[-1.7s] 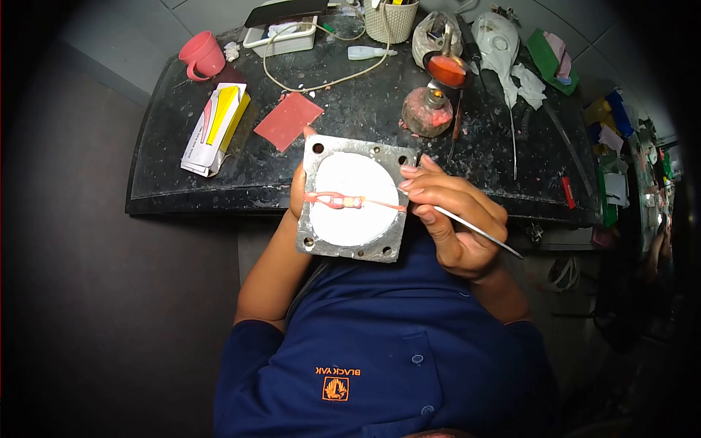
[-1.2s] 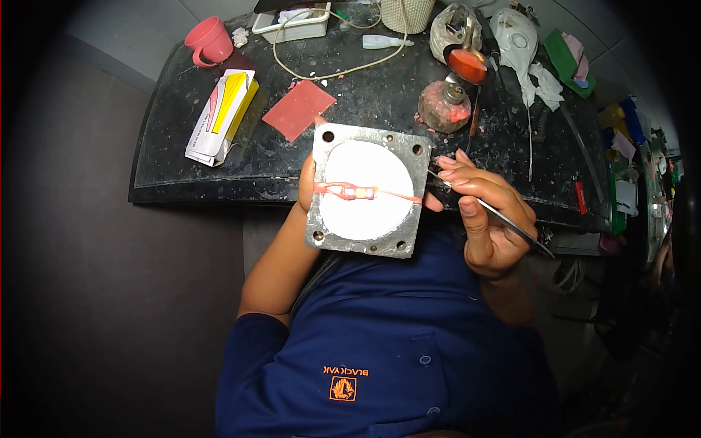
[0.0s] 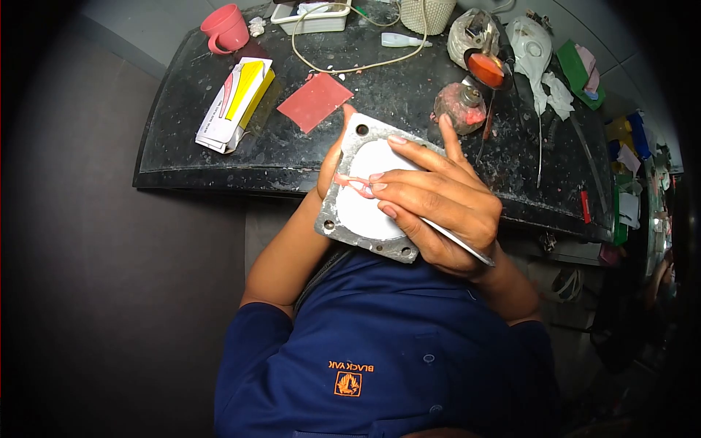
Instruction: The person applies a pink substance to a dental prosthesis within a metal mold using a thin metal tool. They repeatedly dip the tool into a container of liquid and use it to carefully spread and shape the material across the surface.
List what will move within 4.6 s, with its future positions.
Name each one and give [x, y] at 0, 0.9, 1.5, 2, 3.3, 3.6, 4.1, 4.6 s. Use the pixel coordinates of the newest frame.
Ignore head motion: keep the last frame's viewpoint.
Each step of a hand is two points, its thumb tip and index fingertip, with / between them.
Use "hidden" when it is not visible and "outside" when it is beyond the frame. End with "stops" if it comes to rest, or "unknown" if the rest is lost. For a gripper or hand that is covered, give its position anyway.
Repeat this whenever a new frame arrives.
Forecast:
flat-handled metal carving knife: [434, 226] [437, 219] [439, 222] [440, 224] [434, 219] [442, 223] [442, 218] [447, 216]
right hand: [387, 202]/[383, 192] [386, 199]/[382, 190] [394, 203]/[388, 192] [398, 206]/[396, 196] [392, 200]/[386, 194] [401, 205]/[396, 196] [402, 200]/[399, 188] [402, 196]/[397, 183]

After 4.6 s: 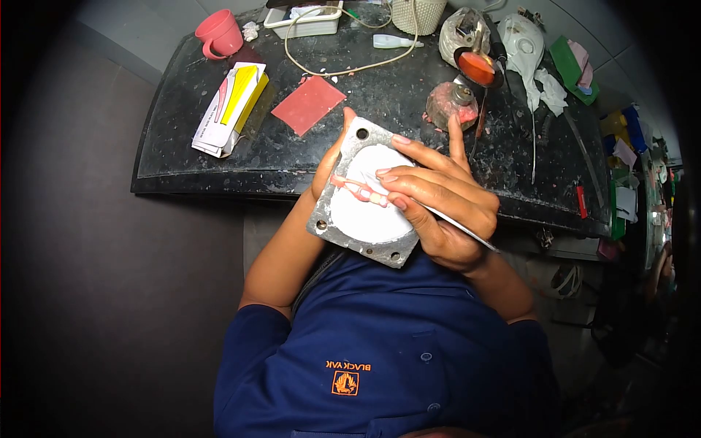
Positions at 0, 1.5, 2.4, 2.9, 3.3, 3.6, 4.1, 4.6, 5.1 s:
flat-handled metal carving knife: [438, 214] [435, 215] [440, 217] [444, 215] [463, 200] [448, 209] [524, 186] [448, 209] [516, 195]
left hand: [339, 111]/[406, 134] [335, 113]/[409, 135] [341, 111]/[410, 140] [344, 116]/[403, 136] [335, 112]/[408, 137] [335, 112]/[401, 134] [336, 119]/[403, 143] [336, 116]/[390, 132] [351, 113]/[424, 137]
right hand: [393, 195]/[388, 182] [398, 199]/[393, 193] [396, 201]/[394, 194] [403, 195]/[396, 190] [419, 177]/[415, 170] [403, 193]/[399, 184] [496, 168]/[479, 149] [398, 202]/[398, 189] [485, 185]/[470, 160]

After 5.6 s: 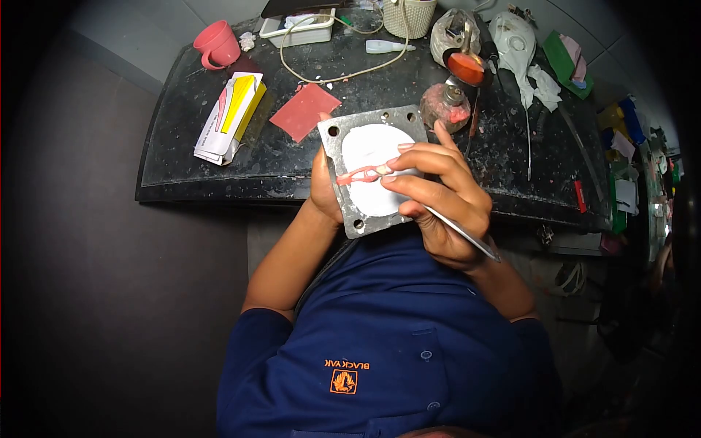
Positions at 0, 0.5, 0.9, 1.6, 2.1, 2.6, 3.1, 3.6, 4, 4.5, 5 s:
square metal mold with plaster and dental prosthesis: [378, 171] [376, 176] [354, 131] [344, 133] [345, 125] [354, 141] [357, 140] stops
flat-handled metal carving knife: [446, 221] [434, 223] [509, 183] [437, 165] [456, 174] stops
thin metal wax spatula: [529, 145] [529, 145] [529, 145] [529, 145] [530, 132] [540, 126] [520, 115] [515, 146] [526, 108] [472, 170] [461, 165]
left hand: [312, 123]/[383, 119] [305, 122]/[383, 123] [275, 131]/[340, 88] [282, 133]/[321, 87] [282, 135]/[337, 94] [292, 144]/[329, 91] [284, 131]/[344, 88] [281, 133]/[340, 89] [276, 132]/[342, 88] [286, 129]/[344, 91] unknown
right hand: [401, 210]/[394, 175] [387, 212]/[384, 195] [483, 151]/[459, 163] [440, 175]/[449, 176] [523, 142]/[534, 136] [526, 119]/[525, 108] [505, 110]/[506, 97] [491, 139]/[495, 130] [510, 100]/[511, 90] [439, 169]/[446, 161] [425, 165]/[432, 156]

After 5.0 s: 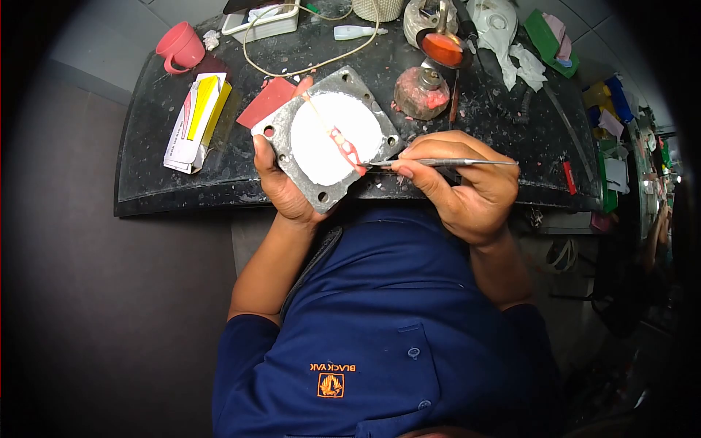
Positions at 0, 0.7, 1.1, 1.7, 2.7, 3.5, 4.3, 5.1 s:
square metal mold with plaster and dental prosthesis: [328, 138] [328, 137] [330, 137] [333, 140] [303, 136] hidden [313, 147] [321, 137]
flat-handled metal carving knife: [436, 166] [436, 166] [436, 166] [436, 166] [460, 141] [429, 192] [434, 200] [421, 221]
thin metal wax spatula: [440, 162] [520, 78] [526, 75] [498, 142] stops
right hand: [400, 160]/[407, 150] [501, 67]/[505, 59] [510, 67]/[513, 59] [487, 128]/[507, 144] [461, 161]/[460, 156] [392, 173]/[396, 152] [395, 176]/[387, 161] [386, 181]/[386, 165]

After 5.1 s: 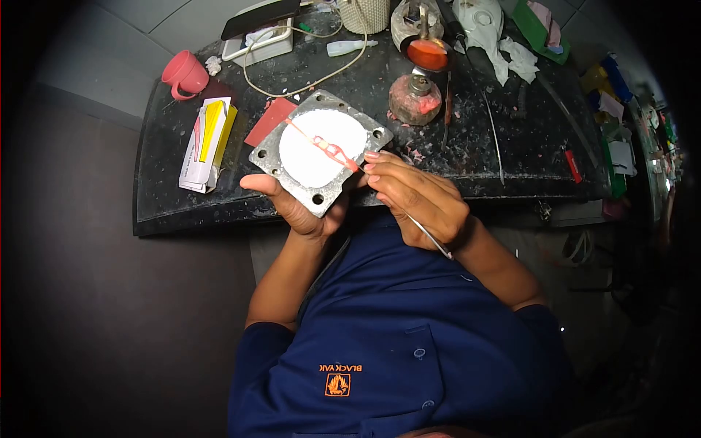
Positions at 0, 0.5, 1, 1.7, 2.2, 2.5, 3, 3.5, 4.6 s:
square metal mold with plaster and dental prosthesis: [321, 151] [322, 151] [343, 173] [357, 202] [357, 203] stops
flat-handled metal carving knife: [415, 222] [434, 194] [415, 217] [397, 246] [399, 246] [402, 246] [407, 243] [395, 248] [404, 232]
left hand: [233, 185]/[303, 121] [234, 174]/[298, 115] [302, 149]/[343, 136] [306, 130]/[352, 159] [308, 129]/[355, 153] [306, 124]/[359, 157] [309, 131]/[353, 161] [311, 132]/[343, 157] [316, 126]/[346, 156]
right hand: [383, 188]/[379, 173] [406, 170]/[402, 154] [373, 204]/[365, 181] [344, 222]/[328, 208] [348, 226]/[332, 212] [349, 222]/[335, 210] [356, 223]/[340, 209] [341, 224]/[331, 217] [350, 213]/[338, 200]

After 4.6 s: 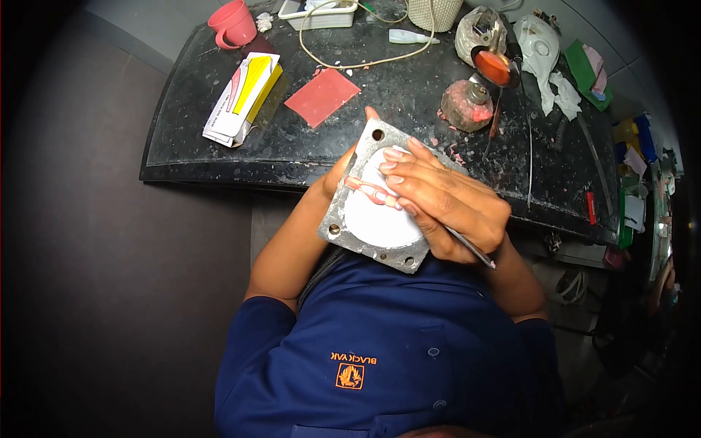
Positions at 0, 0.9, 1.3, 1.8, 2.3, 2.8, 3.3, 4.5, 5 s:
square metal mold with plaster and dental prosthesis: [391, 195] [392, 195] [391, 196] [392, 197] [390, 197] [391, 198] [392, 199] [388, 185] [396, 167]
flat-handled metal carving knife: [450, 230] [437, 234] [442, 231] [445, 228] [444, 228] [450, 223] [495, 192] [497, 203] [492, 218]
left hand: [369, 105]/[398, 142] [370, 110]/[414, 138] [365, 109]/[417, 140] [364, 118]/[421, 146] [368, 112]/[424, 147] [368, 112]/[423, 141] [363, 107]/[427, 136] [345, 111]/[421, 138] [274, 158]/[397, 117]
right hand: [401, 200]/[396, 182] [393, 205]/[385, 189] [397, 210]/[388, 192] [402, 209]/[390, 193] [399, 210]/[388, 193] [403, 203]/[393, 187] [484, 203]/[462, 149] [461, 190]/[456, 157] [454, 190]/[452, 172]

